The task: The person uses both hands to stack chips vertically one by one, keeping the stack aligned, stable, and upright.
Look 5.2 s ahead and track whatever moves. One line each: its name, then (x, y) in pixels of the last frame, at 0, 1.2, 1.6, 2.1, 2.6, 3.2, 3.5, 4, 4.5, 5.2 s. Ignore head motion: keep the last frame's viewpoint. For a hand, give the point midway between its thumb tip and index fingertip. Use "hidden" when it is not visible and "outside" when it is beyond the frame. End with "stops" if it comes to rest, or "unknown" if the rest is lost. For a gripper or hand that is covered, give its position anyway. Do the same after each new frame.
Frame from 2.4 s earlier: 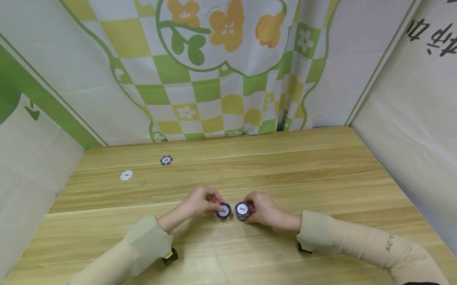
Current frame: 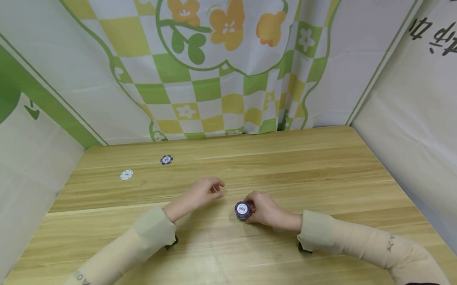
blue poker chip: (166, 159) hidden hidden (169, 159) (167, 161) (169, 165) (175, 167) (186, 171) (200, 180) (213, 192)
left hand: (218, 189) (177, 161) (169, 158) (166, 159) (165, 160) (166, 161) (172, 164) (184, 171) (197, 178) (211, 189)

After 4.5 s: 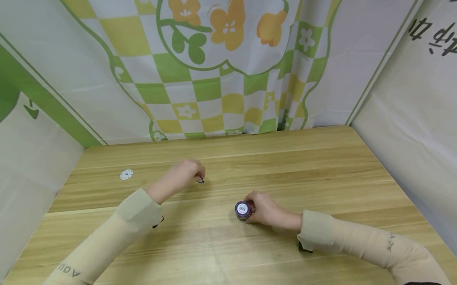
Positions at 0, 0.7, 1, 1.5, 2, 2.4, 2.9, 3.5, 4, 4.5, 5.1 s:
blue poker chip: (200, 180) (213, 192) (217, 196) (227, 199) (235, 202) (239, 203) (243, 206) stops
left hand: (197, 178) (211, 189) (215, 192) (223, 195) (227, 196) (230, 197) (233, 200) (234, 201) (234, 201) (232, 198) (210, 188)

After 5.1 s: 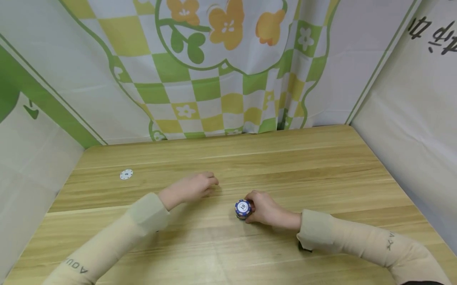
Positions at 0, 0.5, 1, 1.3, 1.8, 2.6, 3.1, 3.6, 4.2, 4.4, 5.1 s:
white poker chip: (126, 174) (126, 174) (126, 174) hidden hidden hidden hidden (132, 174) (147, 174) (153, 176) (172, 182)
left hand: (210, 188) (185, 173) (164, 165) (153, 161) (137, 162) (126, 168) (126, 172) (130, 170) (145, 174) (150, 175) (170, 182)

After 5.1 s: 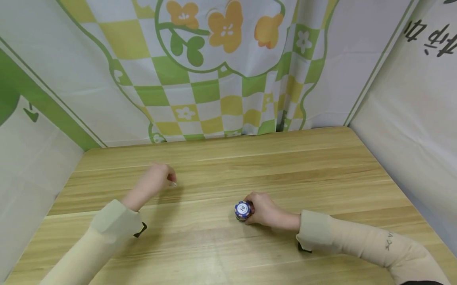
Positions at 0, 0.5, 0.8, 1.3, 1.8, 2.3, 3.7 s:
white poker chip: (172, 184) (187, 189) (192, 192) (202, 198) (213, 203) (224, 204) (242, 208)
left hand: (170, 184) (184, 188) (189, 189) (199, 194) (208, 198) (217, 198) (232, 202)

